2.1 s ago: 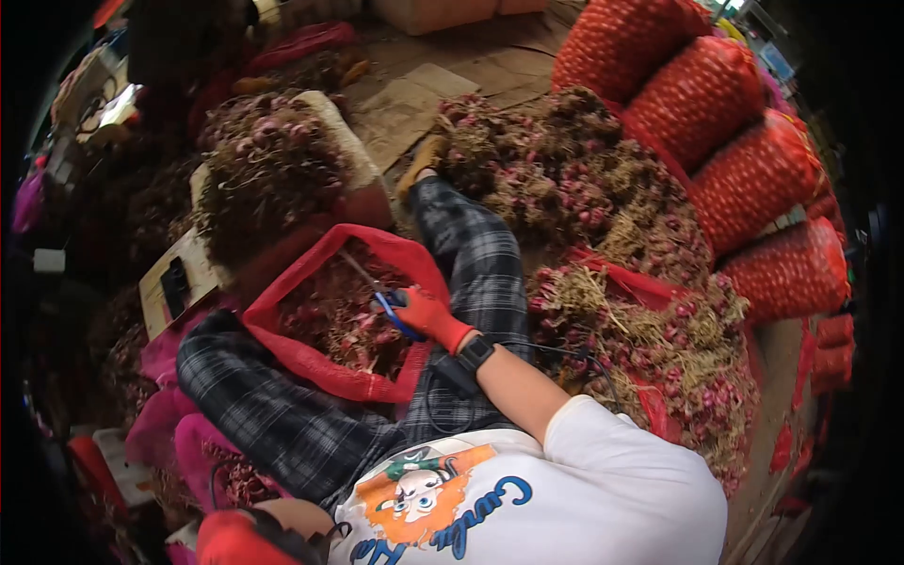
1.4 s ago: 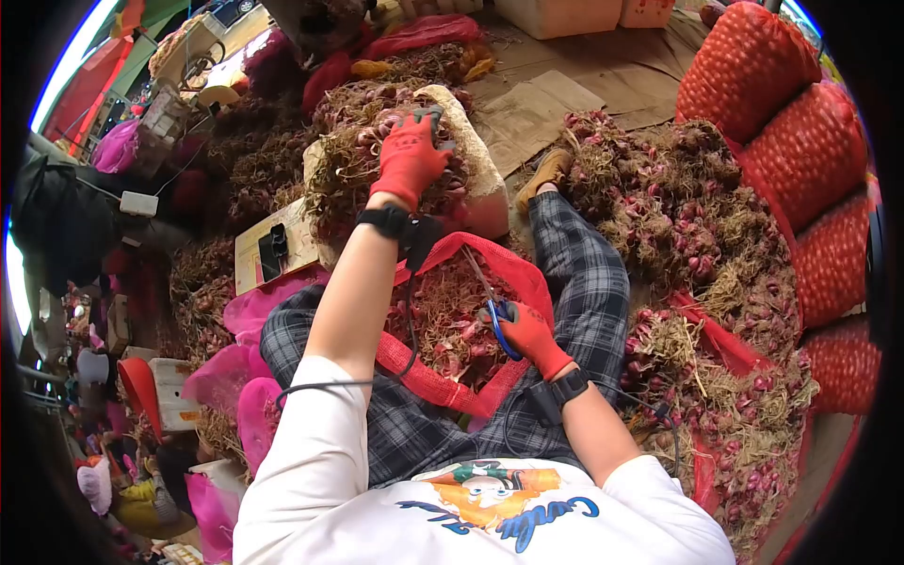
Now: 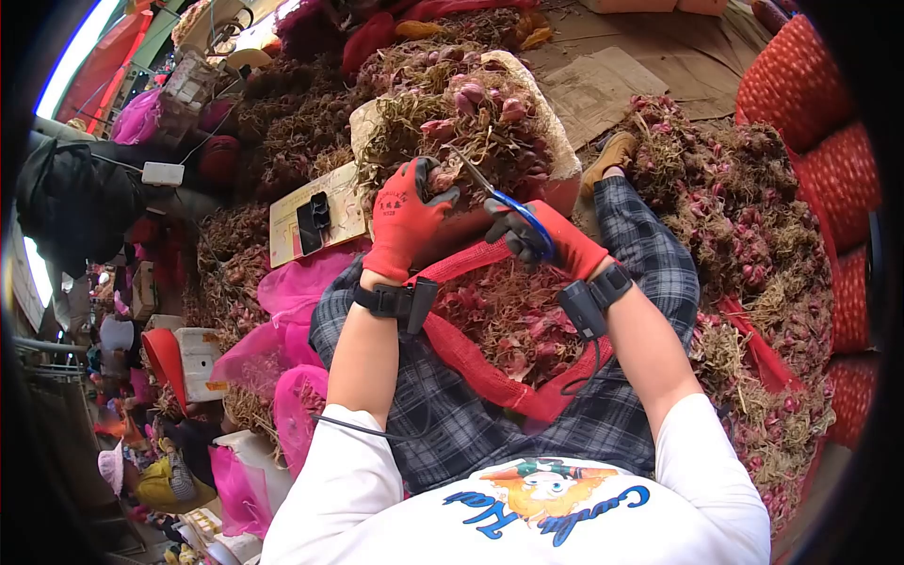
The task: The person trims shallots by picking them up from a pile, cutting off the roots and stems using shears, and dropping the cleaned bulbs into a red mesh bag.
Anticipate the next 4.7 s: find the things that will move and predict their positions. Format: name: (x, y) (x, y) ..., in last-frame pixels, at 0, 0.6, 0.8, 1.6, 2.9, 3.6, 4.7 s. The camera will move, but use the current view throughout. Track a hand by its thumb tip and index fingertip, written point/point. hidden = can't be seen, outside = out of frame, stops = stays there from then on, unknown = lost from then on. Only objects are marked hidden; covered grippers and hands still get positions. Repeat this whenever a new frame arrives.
blue-handled shears: (500, 198) (571, 277) (559, 284) (573, 281) (560, 305) (543, 302) (580, 280)
shallot cluster with dry stems: (439, 179) (514, 308) (534, 327) (532, 323) (516, 313) (517, 314) (537, 313)
left hand: (442, 200)/(431, 165) (496, 305)/(512, 297) (529, 348)/(537, 334) (529, 349)/(538, 322) (511, 316)/(514, 302) (505, 296)/(517, 302) (516, 321)/(521, 298)
right hand: (497, 213)/(492, 232) (550, 315)/(545, 301) (540, 316)/(538, 306) (554, 315)/(544, 301) (545, 331)/(539, 315) (543, 325)/(539, 310) (558, 308)/(556, 291)

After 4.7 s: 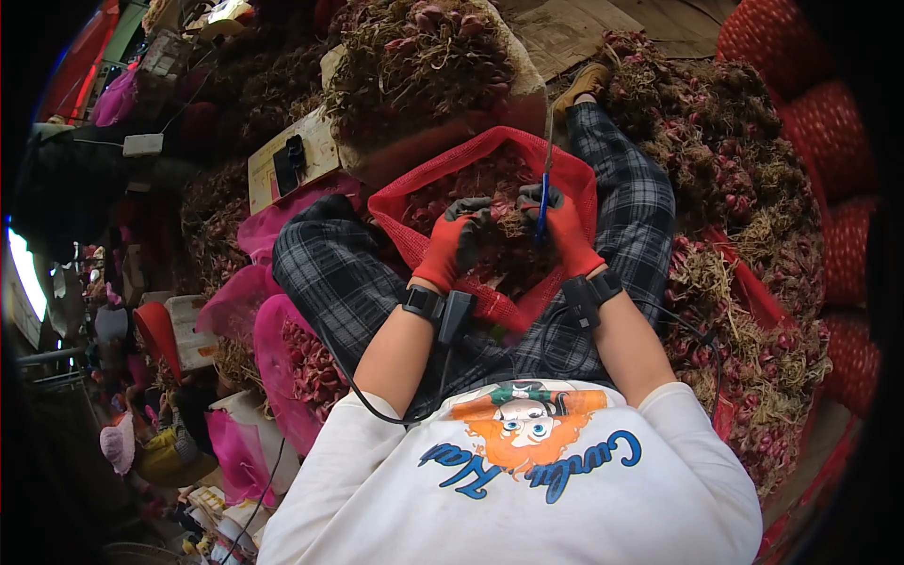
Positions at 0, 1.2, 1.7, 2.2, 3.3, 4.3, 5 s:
blue-handled shears: (545, 179) (509, 214) (520, 223) (518, 230) (537, 219) (514, 219) (515, 229)
shallot cluster with dry stems: (504, 215) (443, 189) (433, 176) (466, 202) (459, 197) (468, 194) (473, 202)
left hand: (482, 224)/(487, 201) (425, 199)/(429, 186) (433, 190)/(434, 180) (466, 223)/(464, 206) (467, 213)/(460, 190) (467, 198)/(469, 187) (471, 205)/(475, 190)
right hand: (524, 208)/(522, 192) (510, 229)/(515, 213) (514, 246)/(532, 228) (518, 247)/(533, 230) (528, 236)/(537, 228) (511, 242)/(527, 223) (514, 249)/(523, 236)

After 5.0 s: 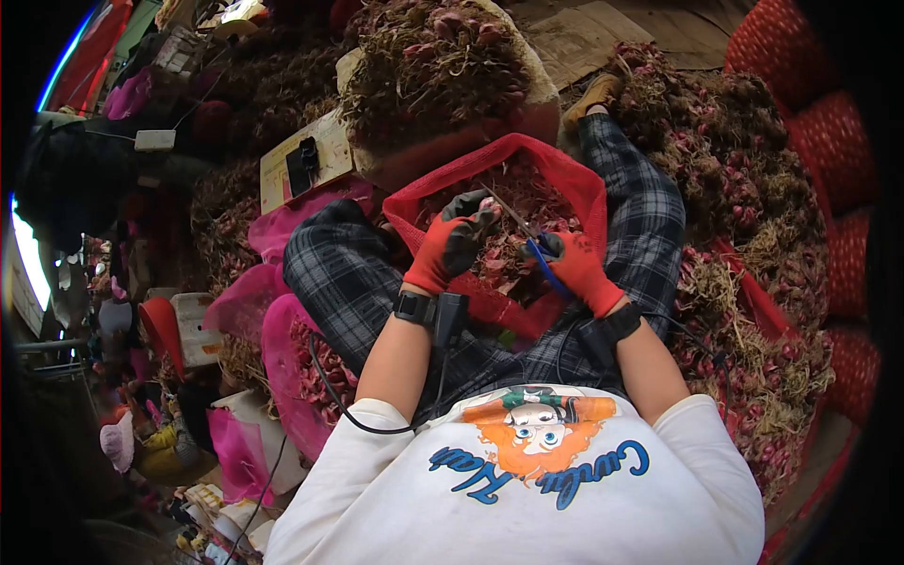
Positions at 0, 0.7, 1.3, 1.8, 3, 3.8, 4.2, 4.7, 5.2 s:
blue-handled shears: (528, 236) (559, 200) (551, 201) (552, 205) (532, 205) (542, 204) (549, 205) (558, 197) (557, 199)
shallot cluster with dry stems: (489, 208) (525, 247) (523, 236) (528, 232) (518, 222) (512, 221) (523, 223) stops
left hand: (487, 210)/(491, 196) (521, 231)/(529, 225) (517, 238)/(523, 229) (518, 239)/(530, 235) (516, 223)/(528, 216) (501, 224)/(504, 223) (515, 233)/(520, 222) (530, 240)/(533, 233) (523, 244)/(532, 229)
right hand: (527, 255)/(535, 243) (543, 228)/(535, 218) (541, 234)/(529, 227) (531, 230)/(533, 208) (536, 232)/(542, 208) (530, 232)/(529, 215) (537, 237)/(535, 218) (543, 232)/(539, 218) (544, 231)/(541, 220)

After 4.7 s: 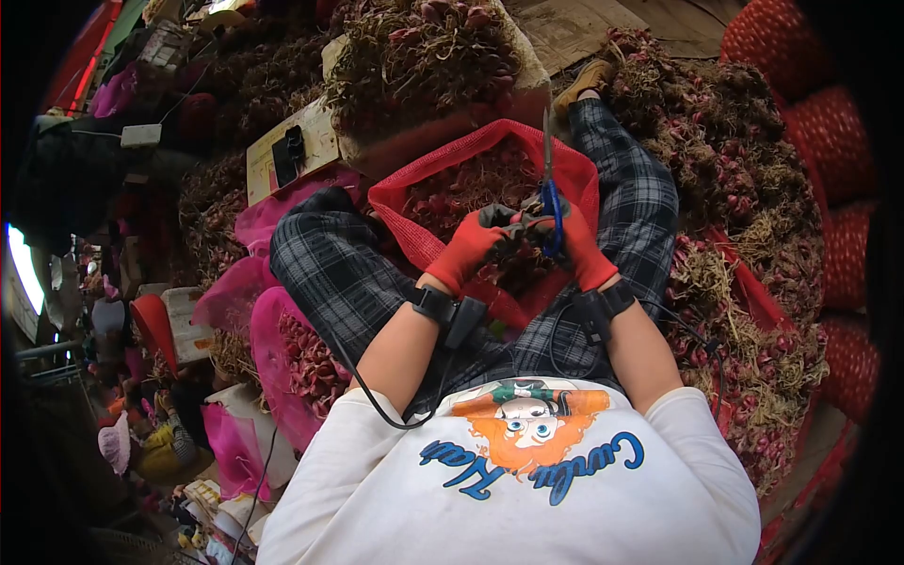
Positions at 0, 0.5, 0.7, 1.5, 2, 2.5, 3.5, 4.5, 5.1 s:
blue-handled shears: (548, 184) (547, 185) (550, 185) (547, 187) (571, 182) (572, 177) (555, 188) (536, 193) (541, 188)
left hand: (519, 228)/(522, 221) (511, 232)/(521, 216) (518, 237)/(524, 223) (508, 223)/(515, 223) (491, 207)/(498, 202) (334, 241)/(331, 223) (501, 229)/(506, 216) (497, 232)/(498, 210) (505, 232)/(508, 213)
right hand: (533, 219)/(528, 205) (534, 218)/(530, 208) (541, 223)/(530, 213) (533, 220)/(527, 198) (550, 212)/(546, 192) (550, 211)/(547, 192) (533, 224)/(531, 202) (521, 226)/(519, 209) (531, 212)/(533, 200)

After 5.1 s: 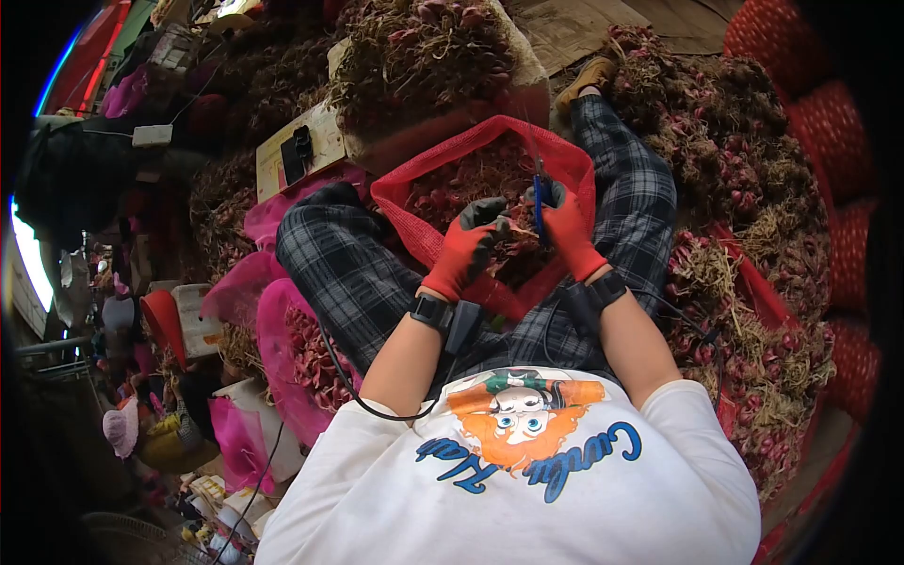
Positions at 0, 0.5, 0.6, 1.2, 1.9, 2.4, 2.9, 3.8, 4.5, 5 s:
blue-handled shears: (537, 181) (543, 178) (536, 184) (515, 214) (528, 195) (544, 174) (497, 208) (566, 168) (554, 177) (537, 179)
shallot cluster with dry stems: (511, 226) (510, 221) (495, 207) (455, 184) (480, 199) (505, 214) (488, 222) (245, 296) hidden hidden
shallot clump with tangled roots: hidden hidden hidden hidden hidden hidden hidden hidden (512, 214) (486, 202)
left hand: (500, 223)/(503, 205) (495, 222)/(507, 219) (479, 208)/(495, 206) (440, 190)/(448, 184) (467, 207)/(476, 203) (496, 224)/(503, 205) (488, 233)/(491, 213) (249, 312)/(247, 302) (497, 231)/(499, 204) (482, 228)/(491, 216)
right hand: (527, 204)/(529, 193) (530, 205)/(523, 200) (529, 203)/(526, 198) (519, 231)/(533, 211) (524, 211)/(535, 205) (526, 214)/(519, 197) (507, 226)/(507, 200) (553, 183)/(545, 177) (550, 195)/(539, 188) (523, 207)/(516, 187)

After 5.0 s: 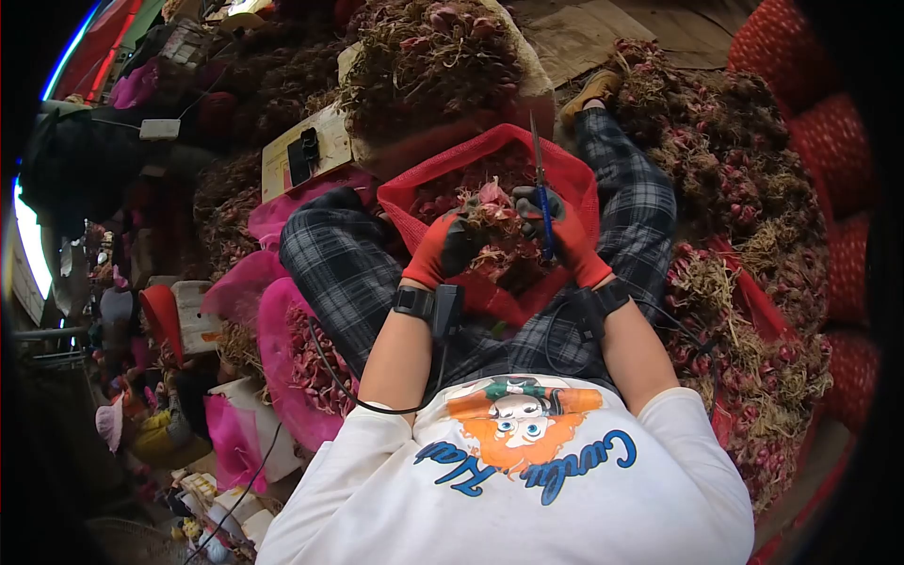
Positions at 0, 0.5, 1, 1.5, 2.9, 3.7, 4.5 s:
shallot clump with tangled roots: (490, 209) (501, 217) (505, 210) (509, 224) (494, 214) hidden hidden
left hand: (486, 235)/(495, 224) (468, 207)/(460, 190) (502, 230)/(505, 211) (499, 221)/(509, 213) (501, 234)/(508, 223) (404, 180)/(406, 170) (468, 204)/(473, 187)
right hand: (526, 215)/(521, 196) (533, 213)/(527, 208) (520, 215)/(518, 202) (528, 211)/(520, 206) (521, 222)/(514, 216) (536, 198)/(529, 197) (520, 210)/(515, 192)

